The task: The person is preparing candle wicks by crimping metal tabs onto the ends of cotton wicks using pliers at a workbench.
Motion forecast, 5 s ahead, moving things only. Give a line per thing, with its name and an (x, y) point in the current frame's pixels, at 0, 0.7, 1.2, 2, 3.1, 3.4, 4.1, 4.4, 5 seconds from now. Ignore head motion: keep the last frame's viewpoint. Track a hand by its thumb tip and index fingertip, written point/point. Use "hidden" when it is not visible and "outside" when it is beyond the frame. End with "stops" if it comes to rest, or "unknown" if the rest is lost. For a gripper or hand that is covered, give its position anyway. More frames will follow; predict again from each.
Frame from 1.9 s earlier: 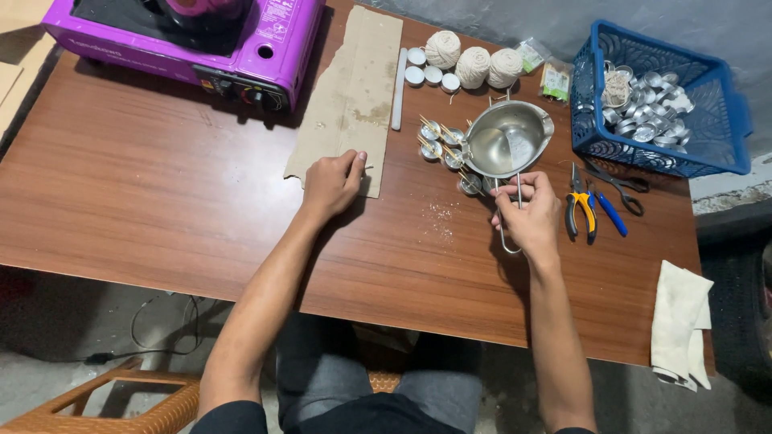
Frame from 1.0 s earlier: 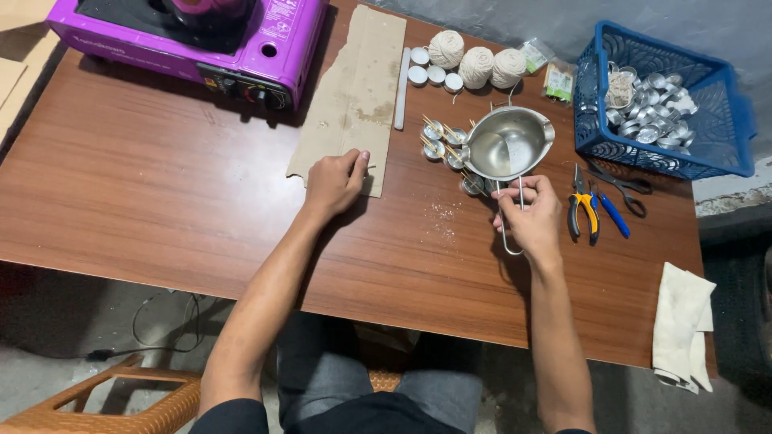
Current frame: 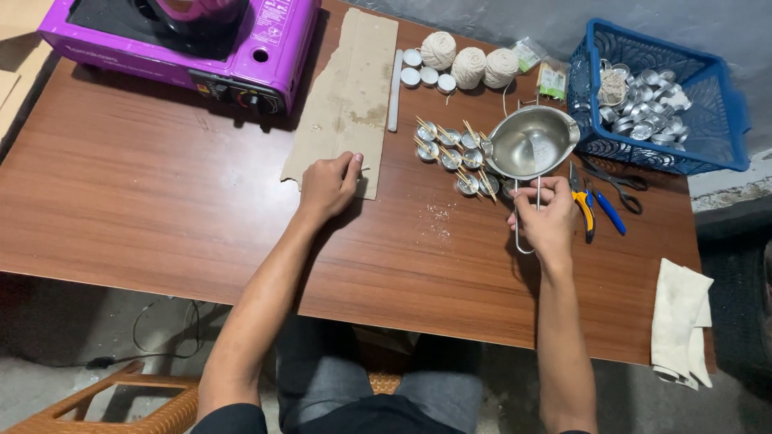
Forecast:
steel wax melting pot with wire handle: (531, 143) (528, 142) (529, 143) (528, 142) (551, 150) stops
right hand: (518, 194)/(533, 185) (513, 192)/(530, 183) (515, 192)/(532, 183) (513, 191)/(530, 183) (537, 200)/(554, 191) stops

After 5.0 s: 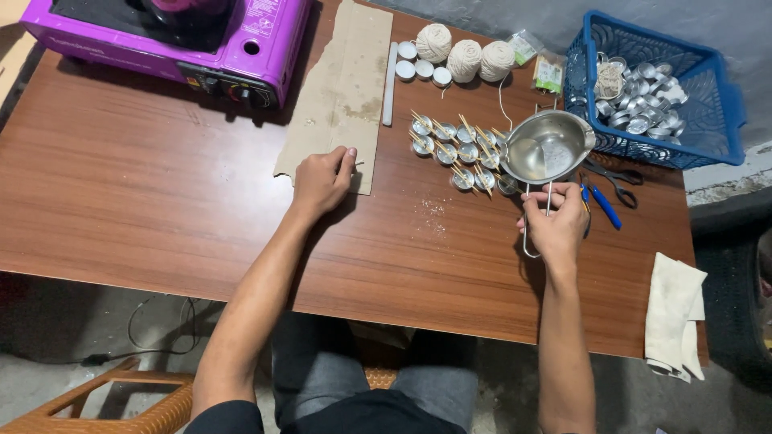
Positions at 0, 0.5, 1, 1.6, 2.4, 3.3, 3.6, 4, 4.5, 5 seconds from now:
steel wax melting pot with wire handle: (546, 148) (548, 147) (547, 146) (566, 150) (570, 151) (566, 150) (565, 150) (568, 161) (588, 177) (578, 181)
right hand: (529, 199)/(548, 190) (530, 197)/(549, 189) (531, 198)/(549, 188) (549, 198)/(566, 190) (545, 200)/(566, 193) (544, 198)/(564, 193) (543, 197)/(563, 192) (555, 202)/(572, 197) (572, 239)/(592, 221) (556, 239)/(579, 223)

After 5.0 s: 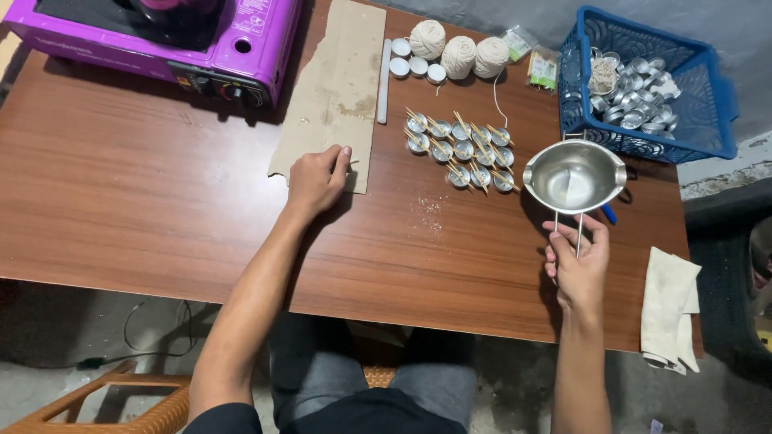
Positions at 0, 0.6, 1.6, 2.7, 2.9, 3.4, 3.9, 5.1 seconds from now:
steel wax melting pot with wire handle: (574, 177) (565, 173) (560, 171) (559, 170) (560, 171) (561, 173) (543, 163) (539, 158)
right hand: (553, 235)/(576, 219) (545, 233)/(562, 224) (542, 233)/(556, 223) (542, 233)/(557, 223) (543, 233)/(559, 223) (550, 232)/(565, 223) (529, 229)/(545, 215) (527, 225)/(540, 210)

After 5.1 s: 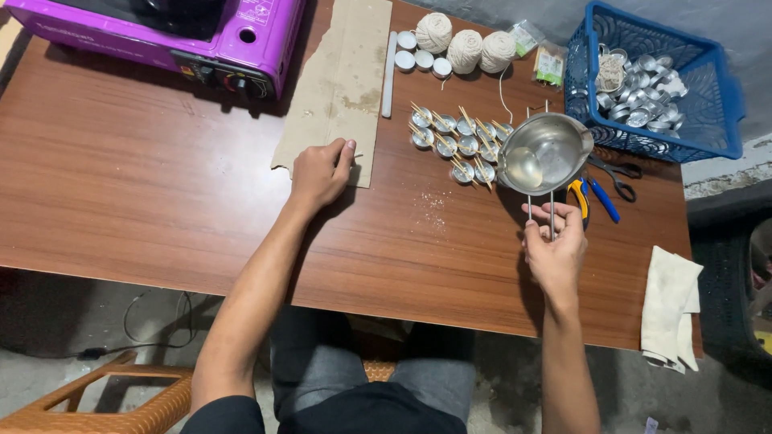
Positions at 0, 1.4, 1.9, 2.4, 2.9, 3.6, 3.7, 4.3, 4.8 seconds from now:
steel wax melting pot with wire handle: (544, 156) (539, 155) (517, 154) stops
right hand: (531, 223)/(545, 208) (529, 224)/(543, 209) (505, 223)/(520, 208) stops

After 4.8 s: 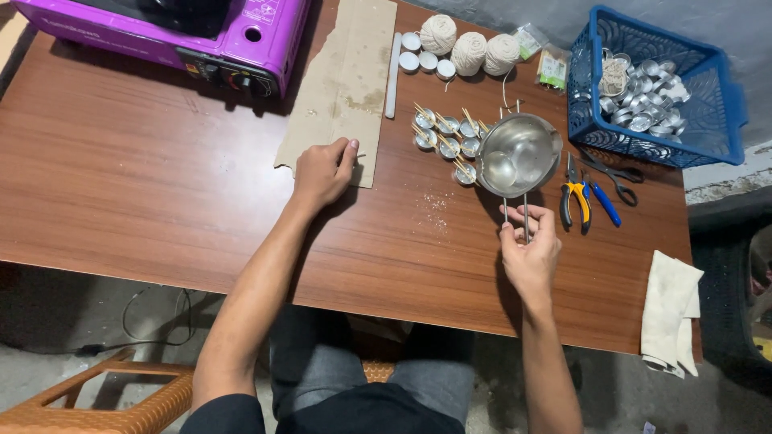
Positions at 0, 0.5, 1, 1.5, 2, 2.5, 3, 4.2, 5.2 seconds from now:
steel wax melting pot with wire handle: (519, 157) (545, 160) (542, 158) (555, 164) (561, 167) (573, 175) (529, 155) (489, 86) (485, 85)
left hand: (355, 144)/(347, 163) (354, 143)/(347, 164) (353, 143)/(348, 163) (353, 144)/(346, 164) (352, 143)/(346, 163) (352, 144)/(346, 163) (354, 144)/(346, 163) (384, 159)/(379, 172) (474, 197)/(476, 182)
right hand: (508, 226)/(520, 211) (528, 228)/(544, 214) (529, 227)/(542, 212) (538, 229)/(554, 217) (543, 232)/(557, 219) (553, 233)/(570, 225) (543, 218)/(542, 210) (471, 149)/(486, 152) (457, 142)/(475, 151)

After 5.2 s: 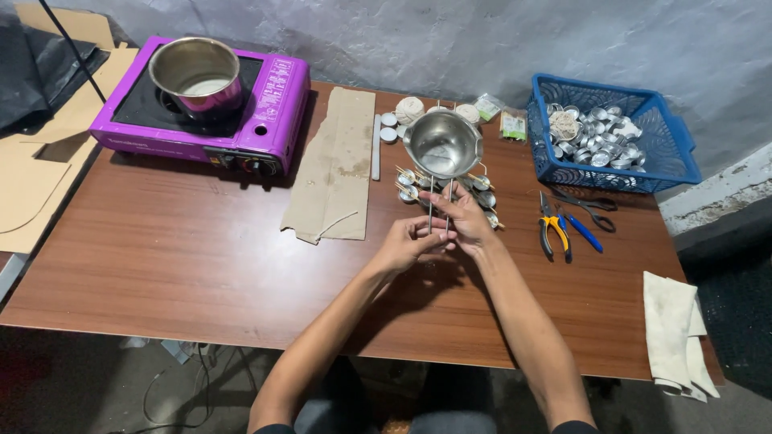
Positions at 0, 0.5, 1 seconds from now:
steel wax melting pot with wire handle: (443, 146) (416, 123) (319, 51)
left hand: (450, 237)/(452, 224) (426, 221)/(427, 207) (336, 151)/(337, 140)
right hand: (427, 192)/(444, 198) (510, 245)/(513, 245) (527, 301)/(532, 307)

